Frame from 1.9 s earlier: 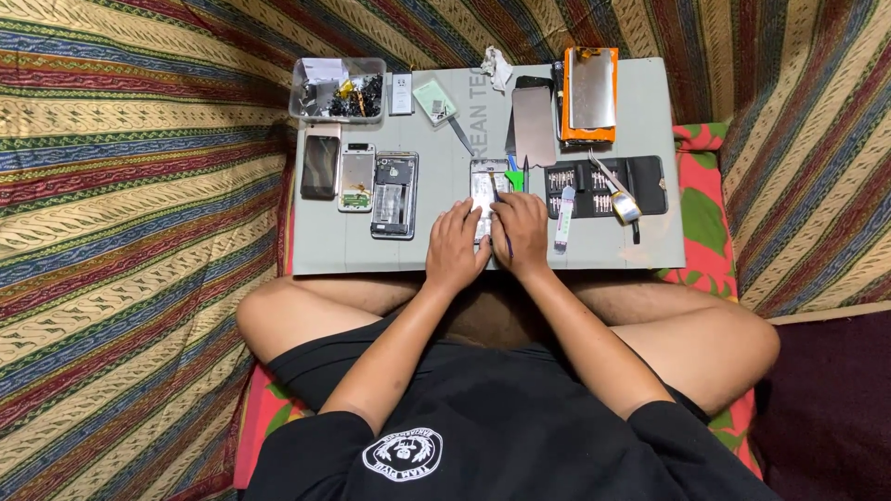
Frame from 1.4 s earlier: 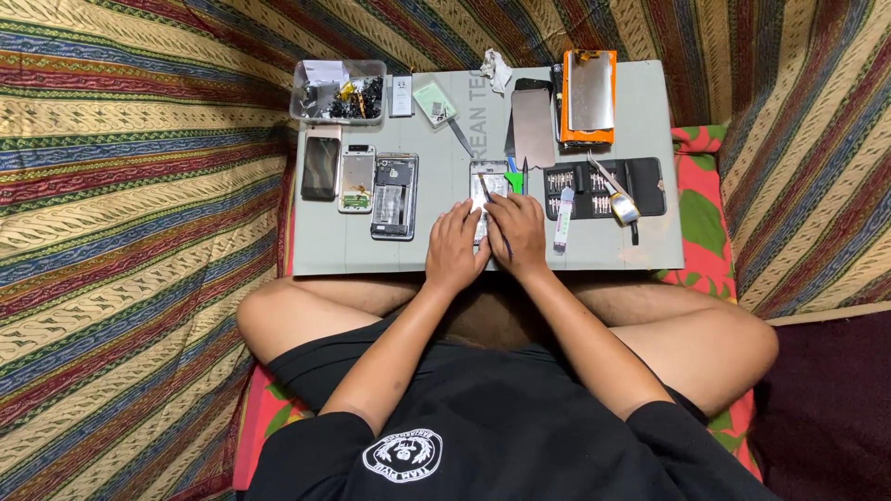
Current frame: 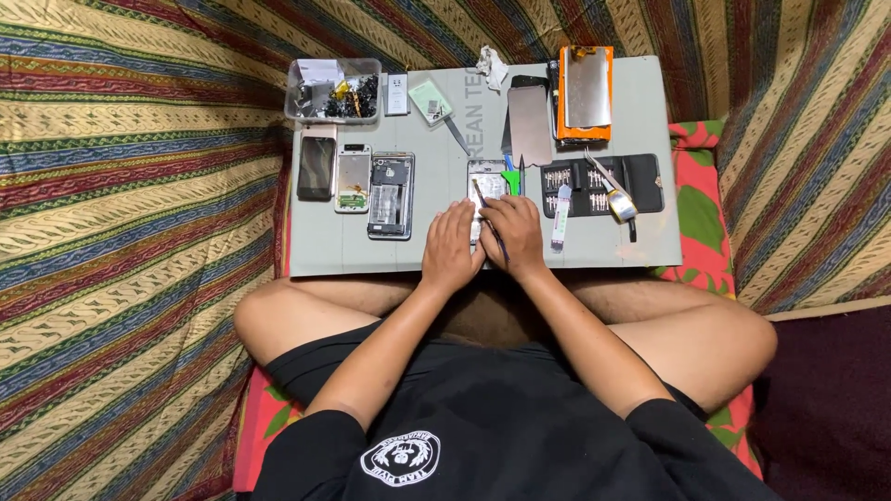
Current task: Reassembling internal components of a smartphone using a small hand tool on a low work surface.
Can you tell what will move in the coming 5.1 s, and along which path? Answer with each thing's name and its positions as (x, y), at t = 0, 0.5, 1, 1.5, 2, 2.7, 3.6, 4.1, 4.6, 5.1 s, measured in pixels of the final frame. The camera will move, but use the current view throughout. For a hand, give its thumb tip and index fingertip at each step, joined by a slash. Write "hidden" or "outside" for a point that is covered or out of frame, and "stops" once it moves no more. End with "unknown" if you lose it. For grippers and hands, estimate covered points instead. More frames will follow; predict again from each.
thin purple brush: (491, 220) (494, 222) (497, 227) (496, 227) (498, 237) (505, 233) (521, 216) (530, 187) (520, 198) (534, 196)
left hand: (479, 237)/(473, 204) (482, 238)/(474, 204) (474, 247)/(476, 202) (472, 235)/(473, 195) (467, 218)/(487, 170) (465, 219)/(486, 171) (467, 227)/(486, 179) stops
right hand: (482, 220)/(478, 210) (485, 222)/(481, 212) (489, 222)/(485, 214) (487, 222)/(484, 214) (488, 223)/(485, 215) (493, 224)/(488, 223) (516, 215)/(508, 207) (515, 189)/(517, 187) (508, 203)/(510, 203) (517, 204)/(520, 206)

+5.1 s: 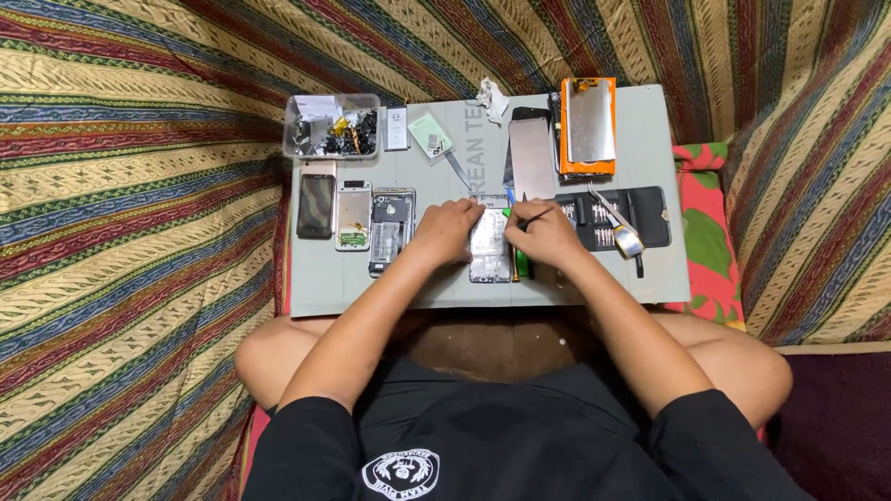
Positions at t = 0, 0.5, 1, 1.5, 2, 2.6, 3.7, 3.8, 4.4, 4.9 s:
thin purple brush: (529, 220) (529, 218) (506, 246) (454, 228) (442, 219) (455, 253) (459, 250) (462, 255) (462, 250) (469, 257)
left hand: (465, 257)/(479, 208) (464, 257)/(481, 208) (484, 258)/(488, 254) (484, 234)/(482, 233) (473, 231)/(469, 227) (478, 232)/(475, 234) (476, 232)/(477, 226) (479, 234)/(480, 228) (475, 233)/(479, 226) (482, 238)/(487, 231)
right hand: (512, 229)/(515, 231) (515, 231)/(512, 230) (488, 248)/(490, 244) (491, 262)/(502, 224) (492, 258)/(502, 223) (492, 253)/(501, 224) stops

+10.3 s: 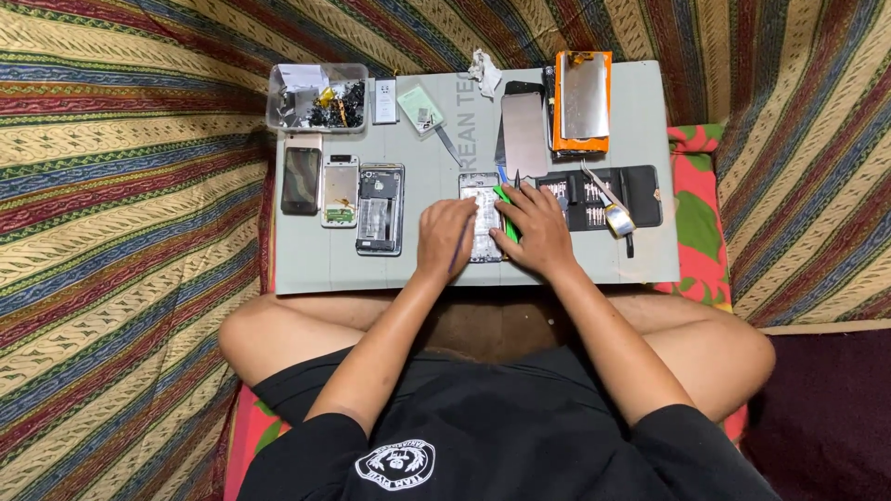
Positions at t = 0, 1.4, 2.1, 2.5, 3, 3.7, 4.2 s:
thin purple brush: (461, 238) (474, 248) (505, 162) (493, 154) (495, 148) (506, 149) (552, 200)
left hand: (474, 215)/(479, 207) (497, 233)/(498, 222) (460, 206)/(453, 190) stops
right hand: (491, 231)/(496, 203) (497, 217)/(500, 218) (472, 168)/(476, 170) (464, 159)/(469, 163) (469, 162)/(474, 168) (473, 157)/(479, 161) (552, 165)/(542, 163)

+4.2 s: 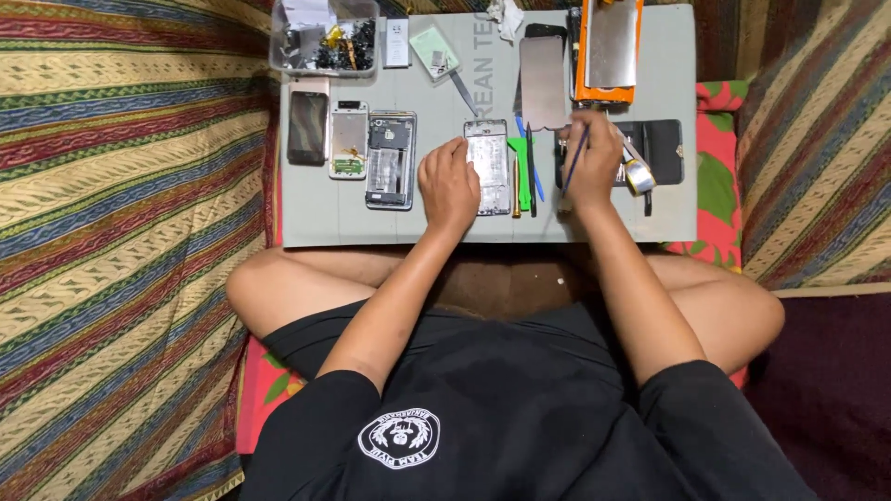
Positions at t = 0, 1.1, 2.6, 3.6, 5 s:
thin purple brush: (575, 159) (512, 190) (461, 65) (519, 111) (518, 73)
bunch of green, blue and black pry tools: (526, 167) (527, 148) (477, 43) (482, 65) (482, 65)
small gold screwdriver: (515, 186) (515, 186) (515, 186) (515, 186) (513, 99)
right hand: (578, 119)/(567, 117) (526, 170)/(534, 160) (484, 52)/(495, 50) (524, 85)/(531, 76) (518, 58)/(522, 54)

